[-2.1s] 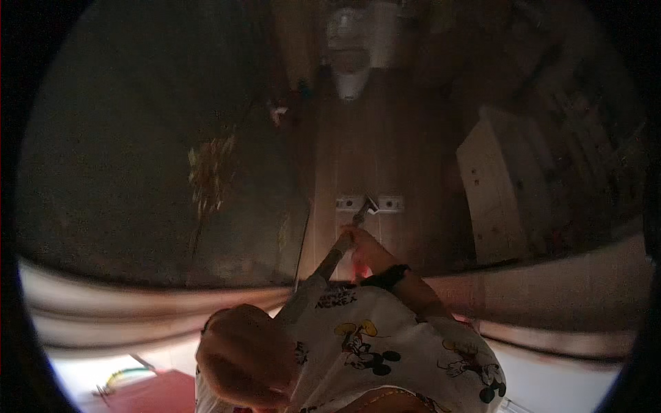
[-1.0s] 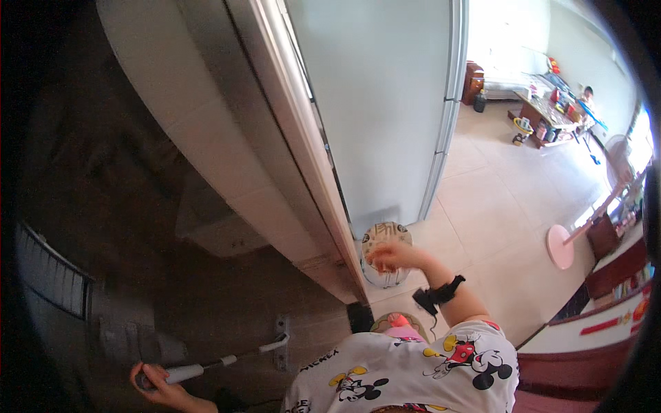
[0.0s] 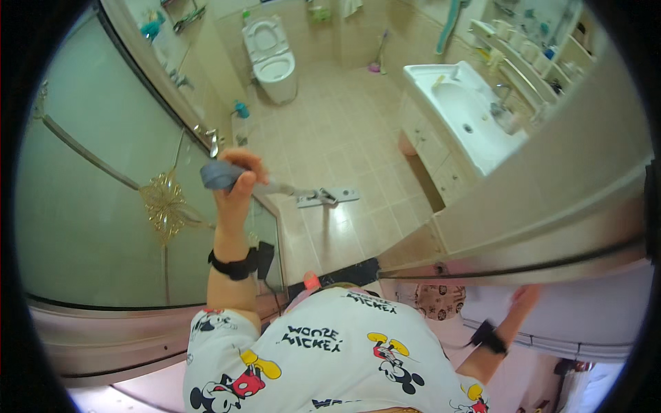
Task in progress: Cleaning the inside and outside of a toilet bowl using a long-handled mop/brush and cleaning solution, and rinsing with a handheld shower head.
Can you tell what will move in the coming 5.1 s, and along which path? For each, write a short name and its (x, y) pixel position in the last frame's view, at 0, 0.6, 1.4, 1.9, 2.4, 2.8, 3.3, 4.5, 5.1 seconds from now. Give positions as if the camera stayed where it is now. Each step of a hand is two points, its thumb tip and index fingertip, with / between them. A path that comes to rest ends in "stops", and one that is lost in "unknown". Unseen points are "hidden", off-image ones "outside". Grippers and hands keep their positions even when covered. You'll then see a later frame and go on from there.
long-handled flat mop: (283, 189) (246, 97) (259, 72) (240, 54) (261, 71) (251, 63) (240, 46) (179, 63) (191, 59)
chrome handheld shower head: hidden hidden (147, 47) (147, 47) (147, 47) (147, 47) (147, 47) (126, 71) (182, 37)
crumpled white tissue: (445, 243) (361, 215) (279, 100) (256, 70) (274, 80) (265, 75) (253, 65) (189, 70) (206, 54)
left hand: (254, 168)/(254, 156) (239, 41)/(237, 44) (85, 117)/(84, 124) (153, 117)/(159, 122) (240, 93)/(235, 103) (210, 81)/(211, 88) (200, 35)/(195, 42) (140, 80)/(135, 88) (182, 54)/(175, 52)
right hand: (530, 278)/(526, 279) (352, 186)/(349, 181) (278, 81)/(278, 87) (252, 54)/(250, 59) (264, 70)/(264, 74) (254, 69)/(251, 72) (238, 59)/(232, 65) (187, 57)/(180, 63) (193, 50)/(188, 58)

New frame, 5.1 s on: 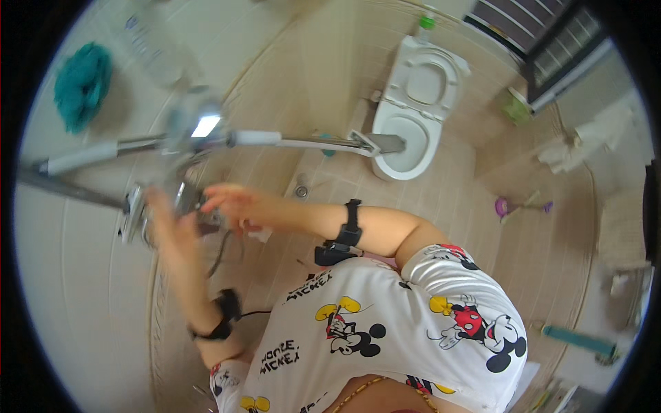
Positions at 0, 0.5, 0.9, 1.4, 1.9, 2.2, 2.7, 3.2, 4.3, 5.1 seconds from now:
chrome handheld shower head: (193, 132) (424, 122) (445, 118) (415, 108) (428, 109) (424, 111) (433, 107) (417, 112) (410, 120) (431, 105)
left hand: (188, 219)/(167, 196) (218, 225)/(198, 232) (201, 244)/(192, 236) (251, 309)/(247, 305) (287, 322)/(281, 319) (298, 314)/(290, 310) (302, 316)/(294, 312) (304, 316)/(299, 312) stops
right hand: (227, 201)/(215, 196) (423, 145)/(418, 150) (449, 129)/(441, 136) (414, 128)/(417, 131) (421, 126)/(426, 130) (422, 130)/(426, 134) (428, 129)/(431, 131) (419, 134)/(423, 135) (413, 143)/(418, 143) (426, 127)/(431, 129)

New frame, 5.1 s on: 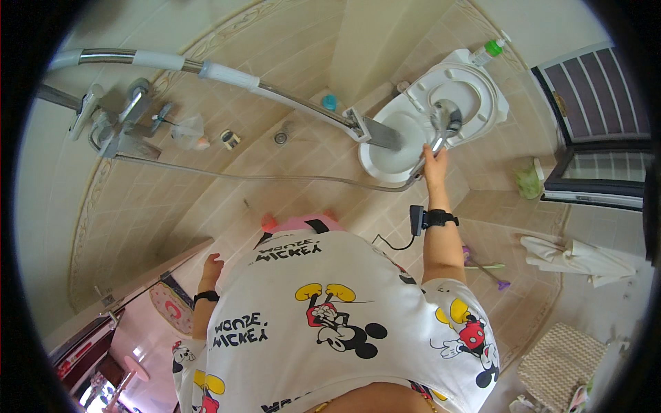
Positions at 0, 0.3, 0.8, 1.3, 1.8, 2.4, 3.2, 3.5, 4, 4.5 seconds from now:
chrome handheld shower head: (444, 124) (436, 125) (453, 101) (440, 118) (429, 123) (437, 127) (438, 123) (449, 124) (434, 125) (426, 136)
left hand: (221, 260)/(218, 252) (236, 249)/(233, 240) (240, 283)/(235, 274) (240, 270)/(236, 261) (240, 270)/(237, 261) (242, 273)/(239, 265) (248, 268)/(245, 259) (247, 268)/(244, 259) (246, 268)/(243, 260) (211, 234)/(196, 220)
right hand: (426, 142)/(430, 147) (414, 145)/(419, 150) (430, 116)/(435, 120) (415, 139)/(418, 141) (406, 145)/(409, 147) (415, 148)/(420, 150) (420, 145)/(422, 149) (423, 144)/(427, 147) (414, 148)/(417, 149) (419, 155)/(421, 148)

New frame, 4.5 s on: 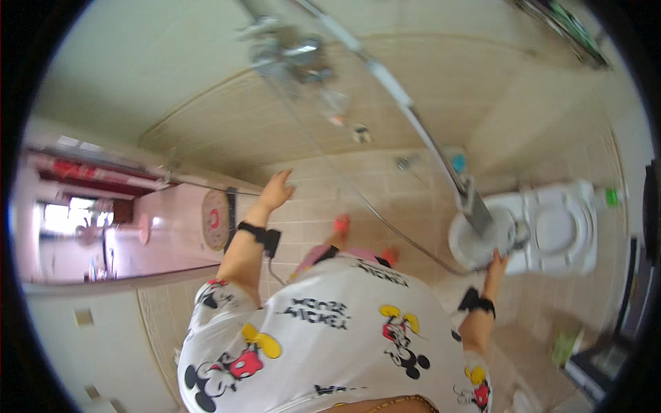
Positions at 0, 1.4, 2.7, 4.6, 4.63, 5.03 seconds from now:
chrome handheld shower head: (513, 237) outside (296, 36) stops
green and white pump bottle: (606, 197) (606, 197) (606, 197) (509, 272) (509, 272) (520, 271)
left hand: (297, 183)/(294, 165) (254, 205)/(259, 201) (476, 161)/(474, 172) (497, 298)/(499, 282) (498, 297)/(499, 282) (507, 296)/(509, 283)
right hand: (498, 255)/(504, 250) (220, 6)/outside (643, 215)/(648, 214) (554, 227)/(553, 225) (553, 225)/(552, 224) (561, 225)/(558, 225)

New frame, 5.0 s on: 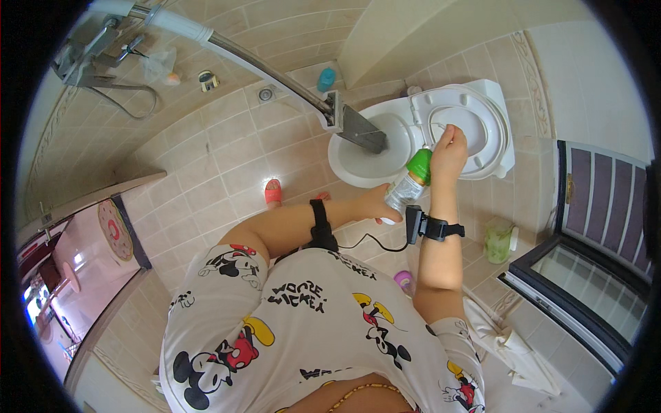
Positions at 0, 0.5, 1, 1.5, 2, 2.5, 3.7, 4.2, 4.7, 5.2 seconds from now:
long-handled flat mop: (168, 20) (168, 20) (168, 20) (168, 20) (168, 20) (173, 27) (160, 50) (155, 73) (167, 52) (157, 91)
green and white pump bottle: (411, 182) (452, 194) (555, 185) (529, 163) (534, 155) stops
left hand: (398, 217)/(398, 199) (410, 218)/(417, 184) (322, 169)/(319, 153) (234, 191)/(224, 181) (137, 96)/(142, 81) unknown
right hand: (450, 127)/(447, 126) (496, 172)/(501, 163) (576, 187)/(581, 187) (550, 153)/(561, 156) (437, 169)/(433, 165) (313, 109)/(296, 108) (330, 113)/(323, 110) (339, 124)/(327, 117) (339, 121)/(324, 109) (293, 107)/(291, 109)

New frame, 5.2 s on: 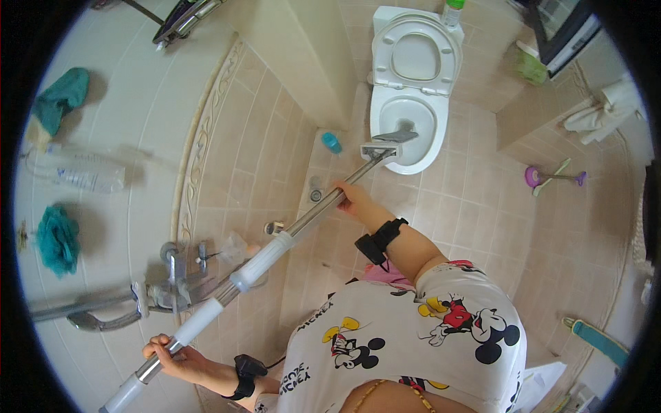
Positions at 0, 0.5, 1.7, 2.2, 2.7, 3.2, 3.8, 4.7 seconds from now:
long-handled flat mop: (260, 262) (317, 257) (329, 201) (267, 237) (299, 239) (293, 232) (383, 253) (367, 270)
left hand: (150, 346)/(154, 342) outside (159, 381)/(177, 379) (156, 358)/(170, 356) (199, 398)/(189, 374) (177, 392)/(175, 366) outside outside
right hand: (336, 180)/(337, 183) (381, 160)/(373, 164) (366, 140)/(364, 145) (299, 172)/(299, 179) (324, 175)/(322, 180) (311, 175)/(312, 178) (367, 184)/(365, 185) (368, 186)/(368, 186)

